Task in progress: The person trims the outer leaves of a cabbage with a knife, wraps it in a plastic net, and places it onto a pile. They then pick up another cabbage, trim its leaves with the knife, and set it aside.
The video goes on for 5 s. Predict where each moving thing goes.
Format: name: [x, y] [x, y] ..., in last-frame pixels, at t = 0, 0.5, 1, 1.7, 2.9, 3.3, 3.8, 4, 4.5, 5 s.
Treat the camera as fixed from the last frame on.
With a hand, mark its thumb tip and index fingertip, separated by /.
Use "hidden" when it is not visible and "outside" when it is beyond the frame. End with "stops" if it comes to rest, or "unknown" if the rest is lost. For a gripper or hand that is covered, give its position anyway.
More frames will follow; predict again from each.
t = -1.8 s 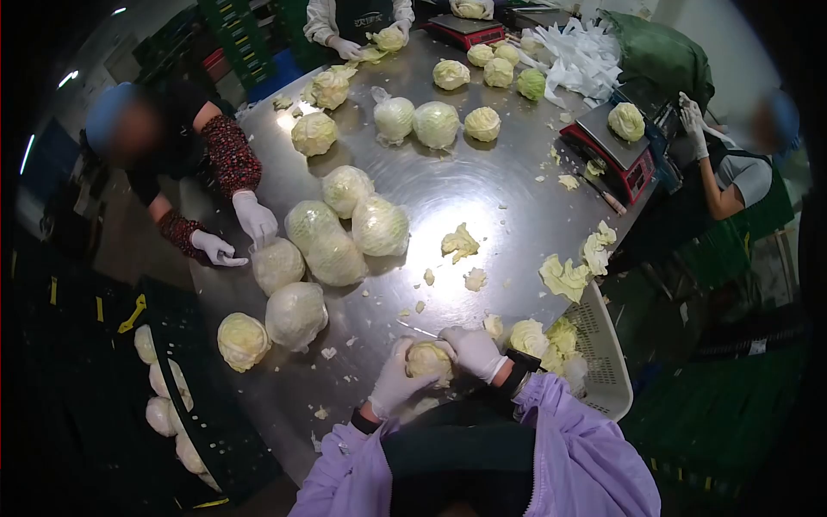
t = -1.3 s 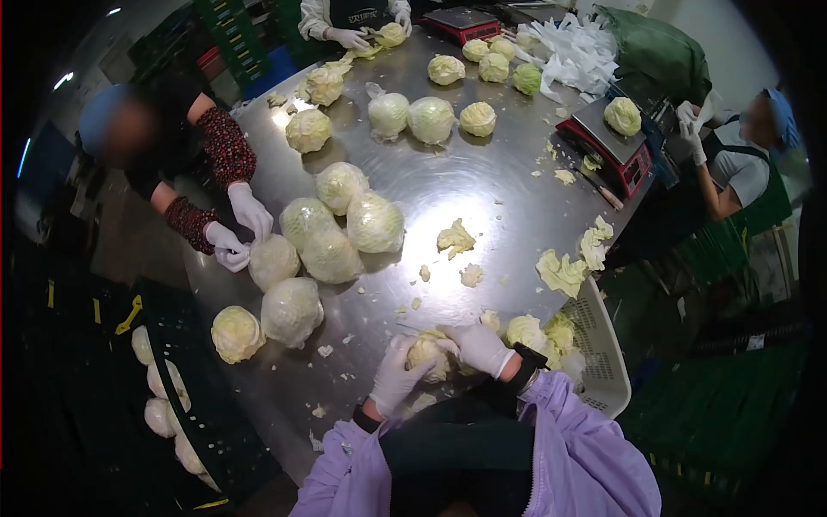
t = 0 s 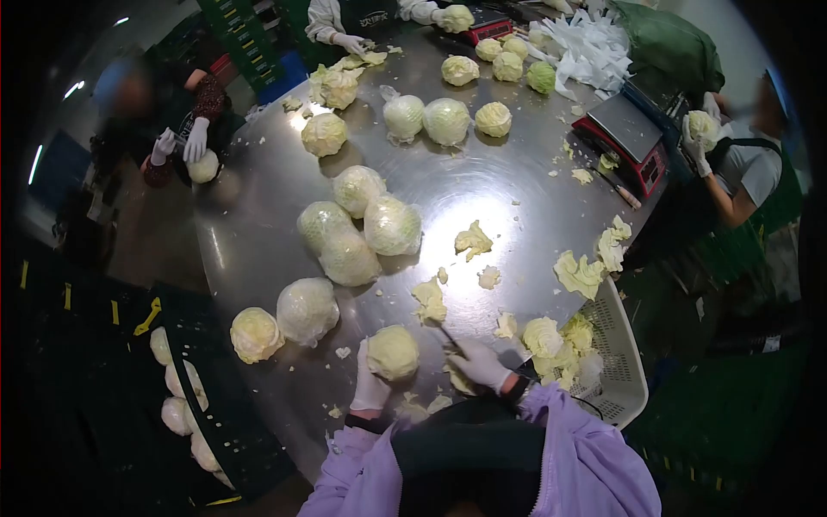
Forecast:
curved knife with wooden handle: [455, 346] [470, 338] [483, 328] [452, 337] [470, 317] [435, 344] [447, 336] [451, 334] [462, 327] [463, 337]
pale yellow cabbage: [393, 353] [436, 345] [428, 349] [435, 346] [427, 356] [434, 345] [445, 348] [444, 350] [428, 362] [435, 361]
left hand: [374, 348]/[392, 336] [389, 348]/[416, 335] [388, 338]/[419, 327] [450, 361]/[414, 327] [431, 368]/[400, 336] [447, 359]/[419, 335] [454, 362]/[425, 331] [456, 365]/[429, 332] [427, 385]/[414, 342] [421, 388]/[424, 345]
right hand: [454, 354]/[452, 340] [455, 351]/[449, 325] [470, 346]/[462, 325] [460, 348]/[460, 324] [466, 326]/[469, 321] [443, 349]/[445, 317] [456, 343]/[454, 322] [449, 344]/[450, 325] [451, 341]/[460, 311] [449, 341]/[456, 341]

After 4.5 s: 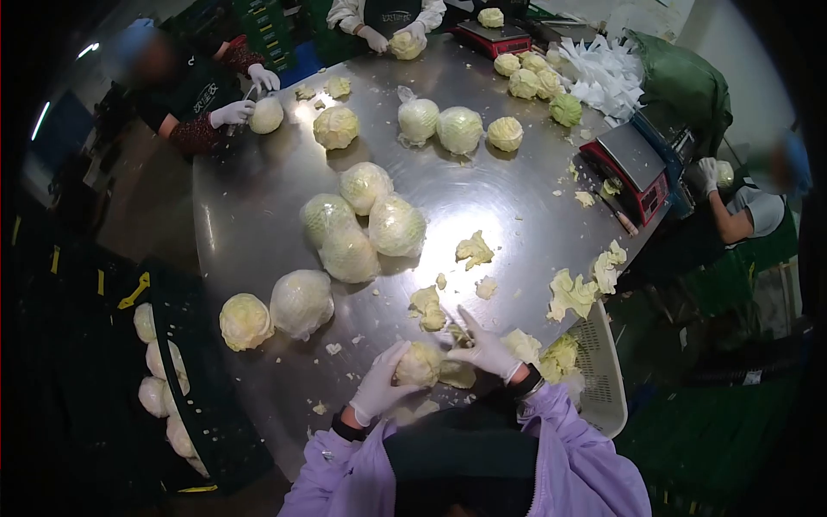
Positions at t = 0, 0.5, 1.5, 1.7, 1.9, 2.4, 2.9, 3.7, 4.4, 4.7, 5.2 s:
curved knife with wooden handle: [459, 333] [458, 343] [471, 336] [459, 339] [449, 342] [503, 342] [466, 345] [470, 325] [504, 241] [438, 309] [559, 259]
pale yellow cabbage: [419, 366] [425, 365] [416, 364] [423, 368] [418, 363] [369, 355] [407, 382] [414, 373] [508, 158] stops
large plastic-wrapped cabbage: [301, 304] [301, 304] [301, 304] [301, 304] [301, 304] [301, 304] [301, 304] [301, 304] [301, 304] [301, 304] [316, 292]
bunch of loose cabbage leaves: hidden hidden [450, 377] [450, 377] [450, 377] [467, 355] [490, 325] [490, 325] [490, 325] [453, 309] [550, 319]
left hand: [419, 389]/[410, 345] [413, 391]/[420, 348] [405, 389]/[414, 347] [433, 398]/[424, 345] [423, 380]/[404, 338] [342, 340]/[372, 328] [373, 343]/[422, 355] [402, 348]/[437, 348] [276, 341]/[271, 331] [295, 327]/[260, 313] [329, 310]/[282, 285]
right hand: [448, 347]/[457, 318] [444, 347]/[449, 347] [459, 349]/[455, 343] [441, 352]/[446, 332] [442, 347]/[444, 339] [501, 353]/[506, 342] [446, 370]/[444, 362] [458, 339]/[451, 336] [494, 227]/[489, 231] [442, 319]/[446, 285] [540, 277]/[546, 262]

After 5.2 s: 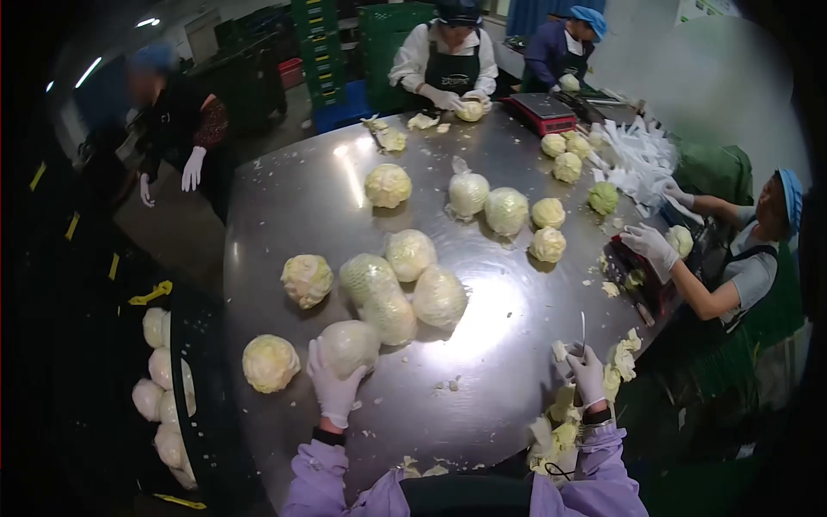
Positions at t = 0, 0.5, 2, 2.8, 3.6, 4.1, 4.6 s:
curved knife with wooden handle: [583, 349] [507, 349] [522, 414] [496, 443] [495, 441] [486, 428] [477, 414]
pale yellow-green leafy cabbage: [306, 280] [300, 275] [464, 437] [483, 425] [487, 424] [457, 443] [457, 436]
large plastic-wrapped cabbage: [348, 349] [421, 307] stops
left hand: [362, 371]/[319, 340] [333, 295]/[290, 273] [460, 460]/[452, 413] [489, 442]/[465, 404] [494, 436]/[472, 402] [453, 452]/[425, 414] [447, 443]/[421, 413]
right hand: [563, 364]/[571, 350] [497, 362]/[494, 348] [514, 409]/[508, 398] [495, 456]/[500, 450] [491, 453]/[496, 451] [479, 443]/[481, 427] [482, 421]/[479, 418]

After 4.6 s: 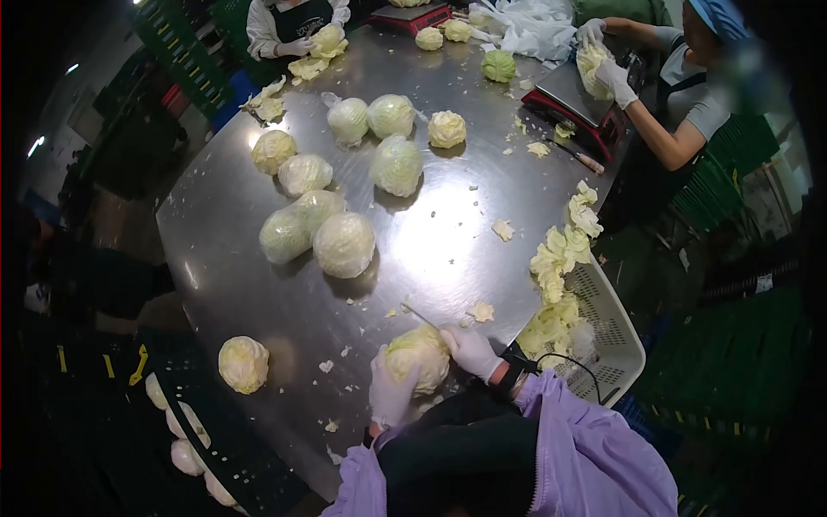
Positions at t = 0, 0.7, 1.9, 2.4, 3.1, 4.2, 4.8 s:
curved knife with wooden handle: [435, 328] [420, 366] [413, 351] [423, 353] [480, 309] [430, 340] [502, 268]
pale yellow-green leafy cabbage: [417, 359] [409, 369] [396, 376] [399, 373] [374, 392] [410, 363] [411, 357]
large loose cabbage leaf: hidden hidden [432, 390] [431, 378] [466, 331] hidden hidden
left hand: [415, 370]/[378, 348] [427, 383]/[385, 357] [403, 395]/[382, 357] [413, 384]/[375, 350] [385, 414]/[354, 375] [428, 382]/[398, 339] [388, 359]/[400, 333]
right hand: [442, 333]/[442, 331] [422, 371]/[419, 341] [416, 379]/[412, 350] [422, 356]/[421, 347] [489, 324]/[489, 317] [425, 354]/[427, 339] [477, 274]/[470, 277]

